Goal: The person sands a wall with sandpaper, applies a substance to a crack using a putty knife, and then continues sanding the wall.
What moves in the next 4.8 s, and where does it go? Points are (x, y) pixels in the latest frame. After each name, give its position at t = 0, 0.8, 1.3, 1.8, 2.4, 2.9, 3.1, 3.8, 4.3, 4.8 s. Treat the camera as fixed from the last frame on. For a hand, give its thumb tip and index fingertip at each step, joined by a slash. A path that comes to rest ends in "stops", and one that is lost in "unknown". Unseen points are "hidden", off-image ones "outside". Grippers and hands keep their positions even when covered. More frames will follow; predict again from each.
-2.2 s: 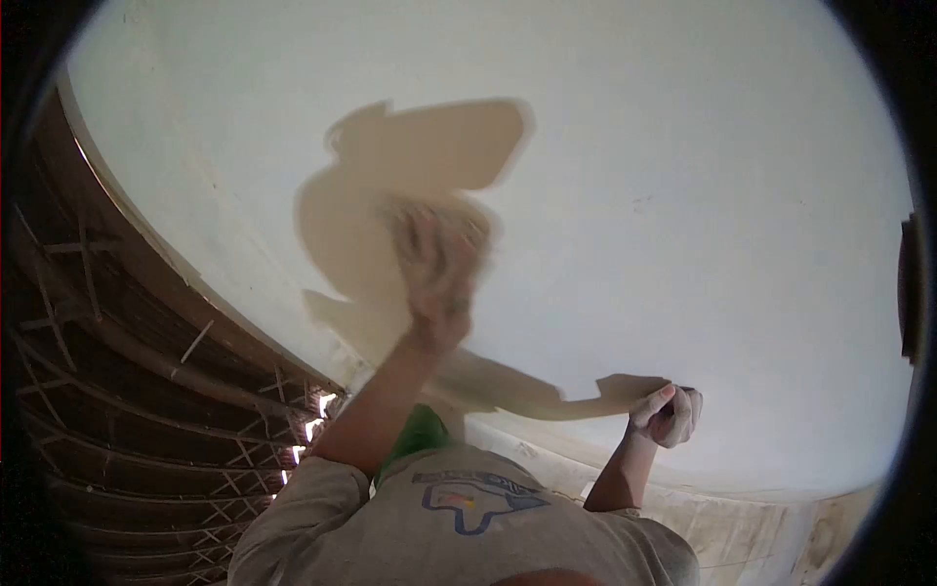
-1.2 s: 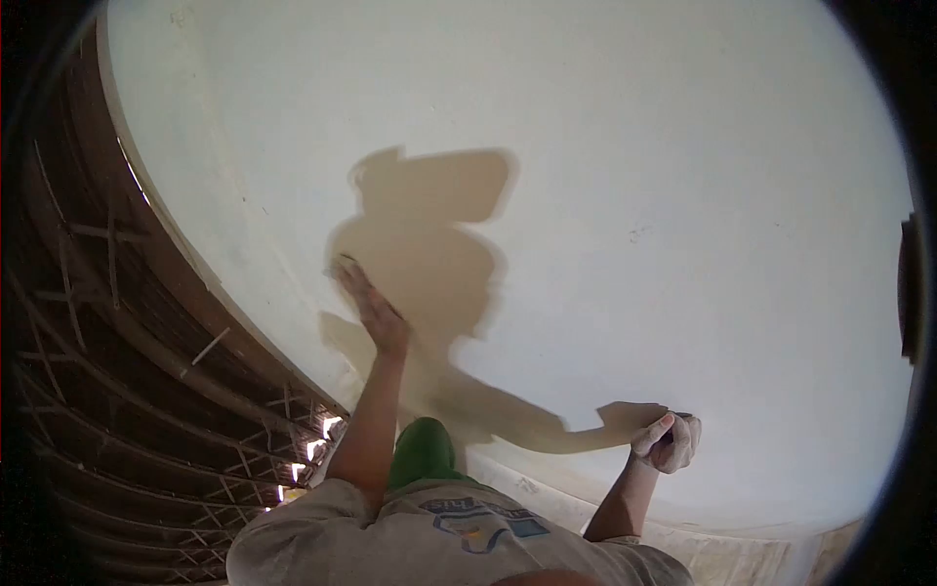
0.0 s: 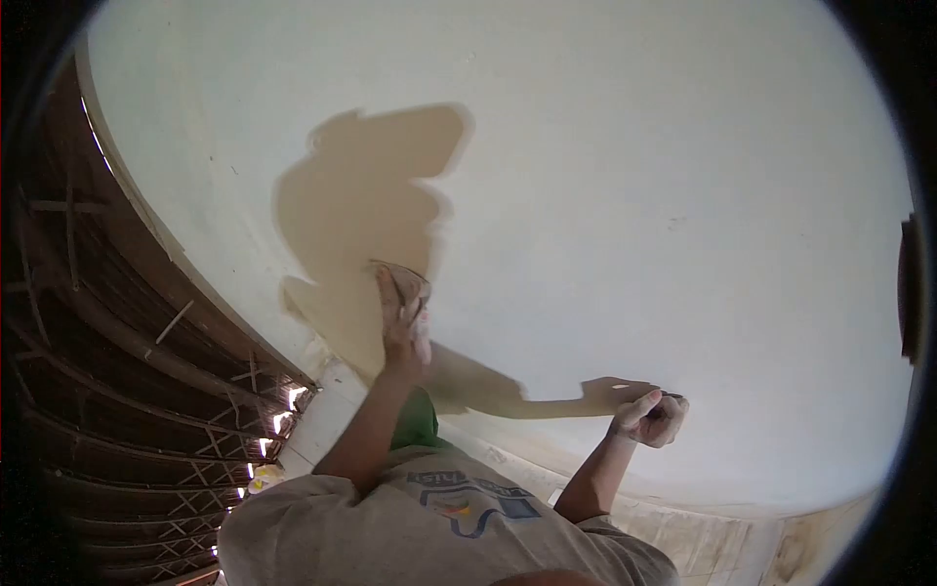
dusty folded sandpaper: (401, 281) (379, 200) (432, 304) (459, 323) (458, 304) (418, 223) (430, 305) (429, 262) (446, 302) (440, 282)
left hand: (417, 305)/(402, 269) (406, 238)/(386, 194) (457, 336)/(440, 299) (480, 346)/(478, 313) (471, 336)/(476, 293) (454, 277)/(443, 228) (449, 335)/(454, 298) (451, 300)/(450, 256) (465, 338)/(470, 299) (464, 309)/(471, 279)
right hand: (662, 389)/(656, 399) (661, 388)/(656, 395) (656, 393)/(651, 400) (648, 395)/(648, 405) (644, 398)/(645, 400) (651, 396)/(649, 401) stops

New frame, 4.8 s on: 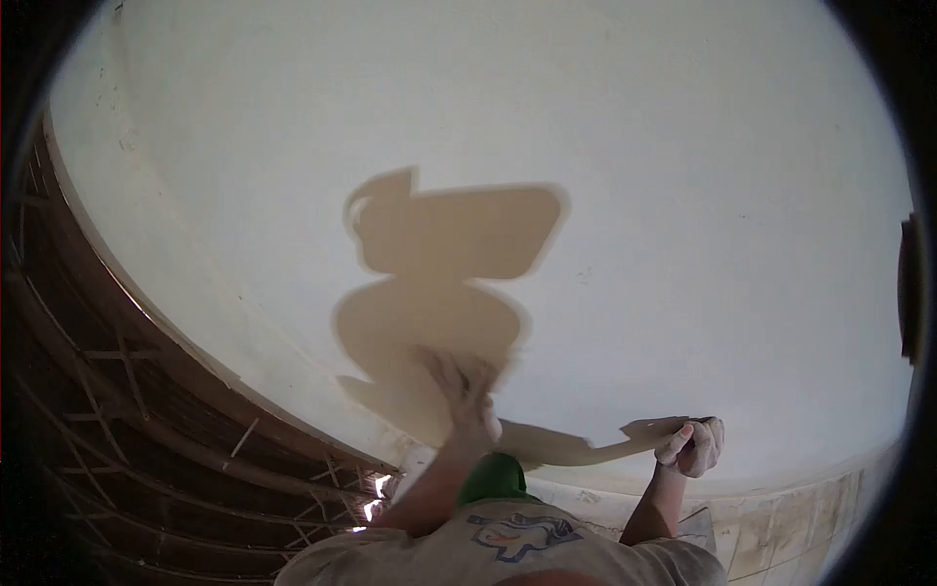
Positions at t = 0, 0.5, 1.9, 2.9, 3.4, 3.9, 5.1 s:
dusty folded sandpaper: (458, 369) (435, 332) (384, 253) (481, 389) (451, 304) (412, 353) (396, 351)
left hand: (486, 388)/(486, 359) (460, 377)/(467, 344) (462, 317)/(419, 257) (513, 406)/(517, 386) (480, 342)/(486, 304) (441, 368)/(428, 338) (428, 364)/(418, 335)
right hand: (691, 423)/(686, 429) (716, 443)/(706, 443) (686, 428)/(678, 434) (686, 425)/(680, 429) (687, 426)/(681, 430) (687, 425)/(680, 436) (679, 429)/(677, 435)

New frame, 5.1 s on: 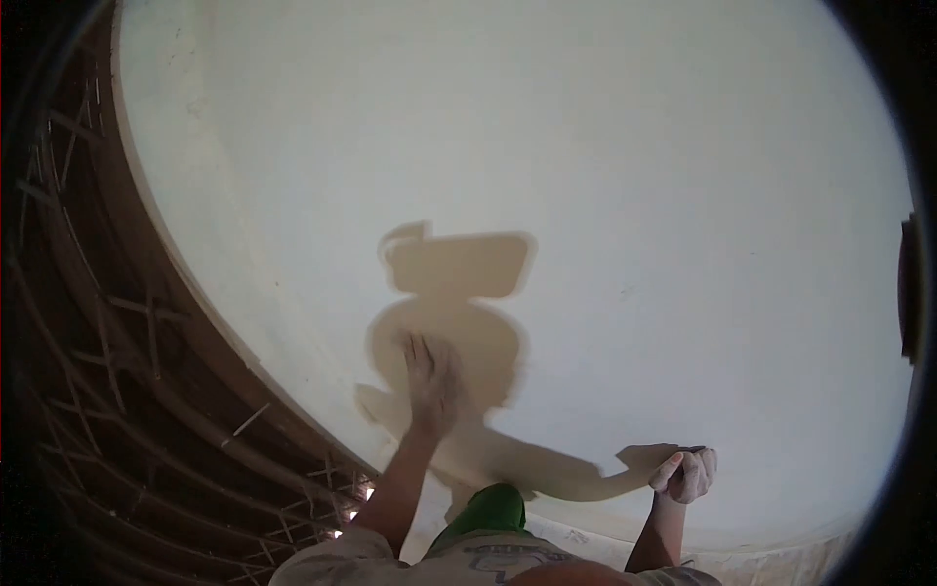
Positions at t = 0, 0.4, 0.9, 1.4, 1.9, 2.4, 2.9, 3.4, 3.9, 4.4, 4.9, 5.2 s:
dusty folded sandpaper: (427, 355) (499, 380) (501, 388) (506, 383) (493, 359) (492, 364) (482, 379) (465, 377) (459, 369) (452, 340) (405, 326) (454, 360)
left hand: (454, 372)/(450, 344) (516, 402)/(521, 374) (521, 409)/(527, 381) (531, 416)/(538, 384) (515, 393)/(512, 358) (505, 392)/(493, 351) (504, 398)/(505, 370) (482, 407)/(478, 374) (491, 398)/(479, 363) (481, 379)/(475, 342) (432, 364)/(415, 322) (470, 396)/(473, 361)

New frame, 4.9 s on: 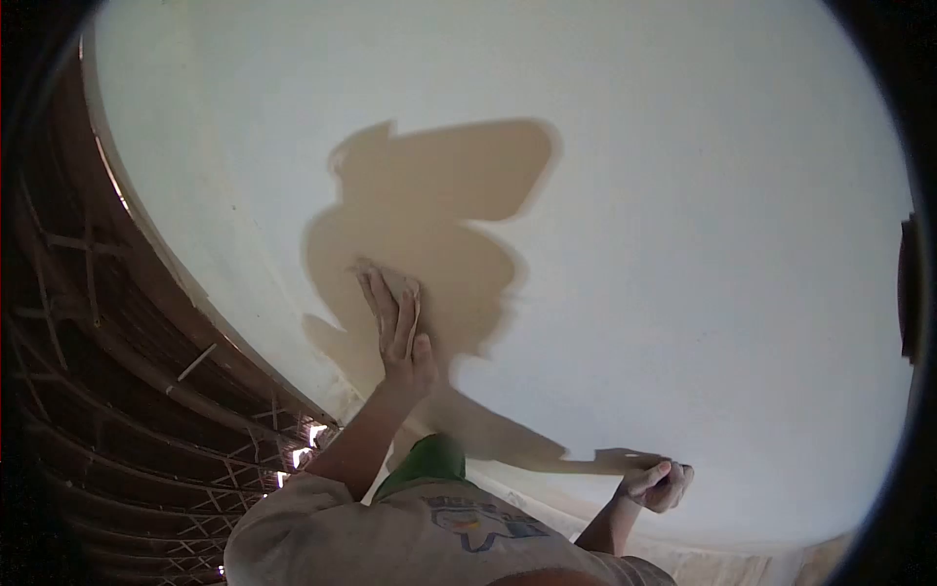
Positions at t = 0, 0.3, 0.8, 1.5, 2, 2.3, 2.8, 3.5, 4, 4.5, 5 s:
dusty folded sandpaper: (389, 284) (442, 330) (482, 380) (493, 282) (461, 298) (445, 361) (492, 303) (473, 313) (470, 289) (467, 392) (473, 369)
left hand: (420, 336)/(402, 280) (459, 376)/(465, 332) (486, 403)/(502, 380) (504, 338)/(512, 294) (481, 344)/(488, 302) (459, 385)/(469, 360) (501, 353)/(513, 310) (489, 359)/(495, 314) (514, 342)/(498, 284) (484, 411)/(497, 404) (486, 399)/(491, 367)
right hand: (668, 463)/(662, 464) (670, 469)/(657, 468) (673, 463)/(662, 467) (673, 461)/(660, 468) (672, 462)/(661, 466) (673, 461)/(660, 466) (639, 491)/(630, 493) (651, 466)/(638, 469) (642, 462)/(632, 465) (642, 458)/(634, 466) (654, 485)/(647, 477)

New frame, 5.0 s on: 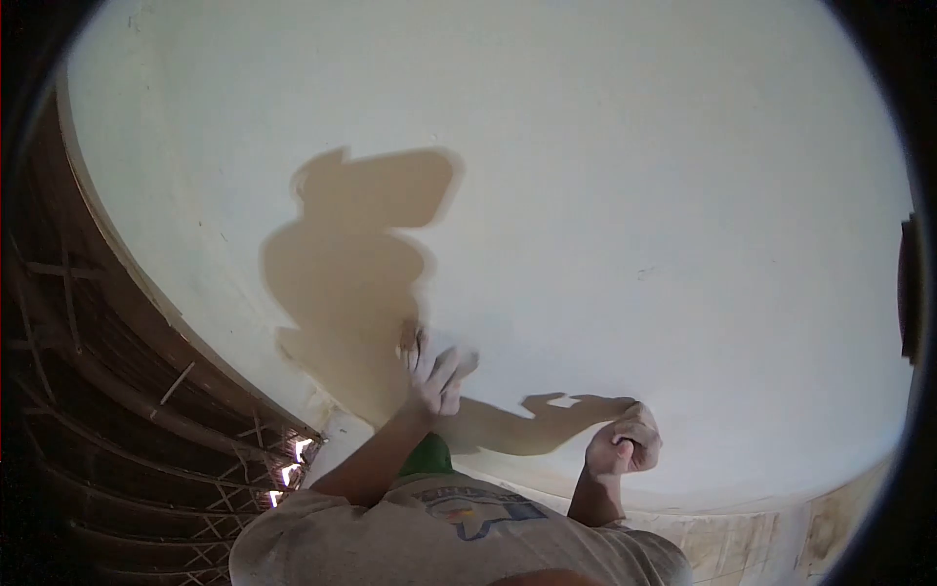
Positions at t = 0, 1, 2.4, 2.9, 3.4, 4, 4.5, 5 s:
dusty folded sandpaper: (436, 352) (353, 256) (415, 348) (432, 345) (447, 325) (426, 311) (449, 269) (326, 313)
left hand: (452, 379)/(453, 348) (424, 318)/(367, 248) (430, 381)/(426, 341) (454, 363)/(449, 335) (466, 353)/(480, 337) (452, 343)/(462, 316) (458, 318)/(481, 284) (347, 322)/(328, 294)
right hand: (624, 438)/(617, 433) (606, 416)/(603, 422) stops

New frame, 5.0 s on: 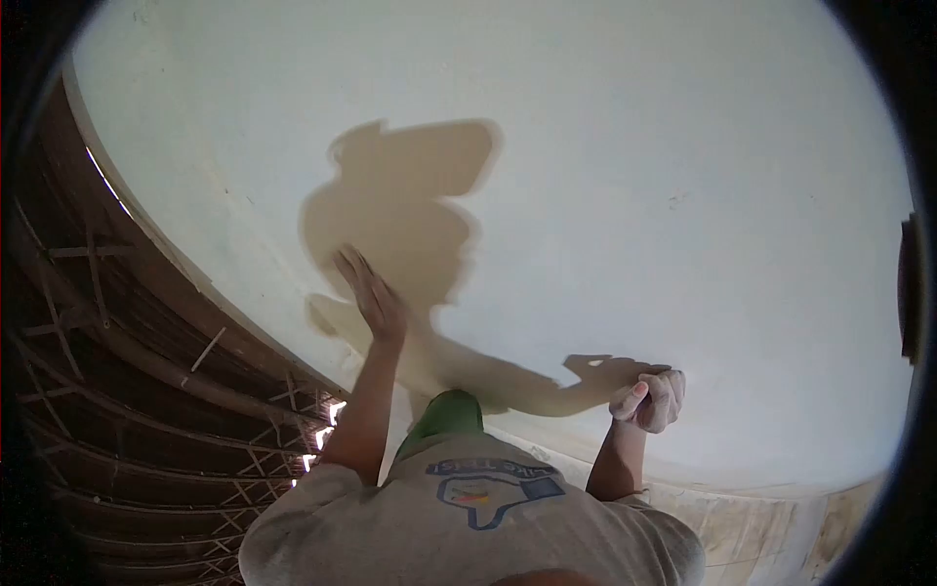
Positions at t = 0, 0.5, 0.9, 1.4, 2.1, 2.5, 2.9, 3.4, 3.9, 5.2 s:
dusty folded sandpaper: (354, 268) (435, 321) (320, 206) (378, 310) (478, 348) (355, 275) (508, 333) (536, 251) (527, 429) (221, 139)
left hand: (375, 275)/(356, 249) (452, 333)/(452, 308) (329, 218)/(319, 193) (380, 311)/(374, 296) (497, 377)/(518, 354) (358, 281)/(350, 261) (517, 367)/(531, 345) (540, 315)/(562, 272) (505, 405)/(529, 396) (220, 311)/(235, 309)
right hand: (644, 381)/(642, 381) (644, 378)/(642, 377) (644, 375)/(638, 382) (646, 374)/(643, 379) (644, 367)/(640, 378) (640, 369)/(637, 381) (639, 370)/(638, 384) (584, 400)/(590, 409) (512, 450)/(553, 380) (232, 162)/(210, 130)

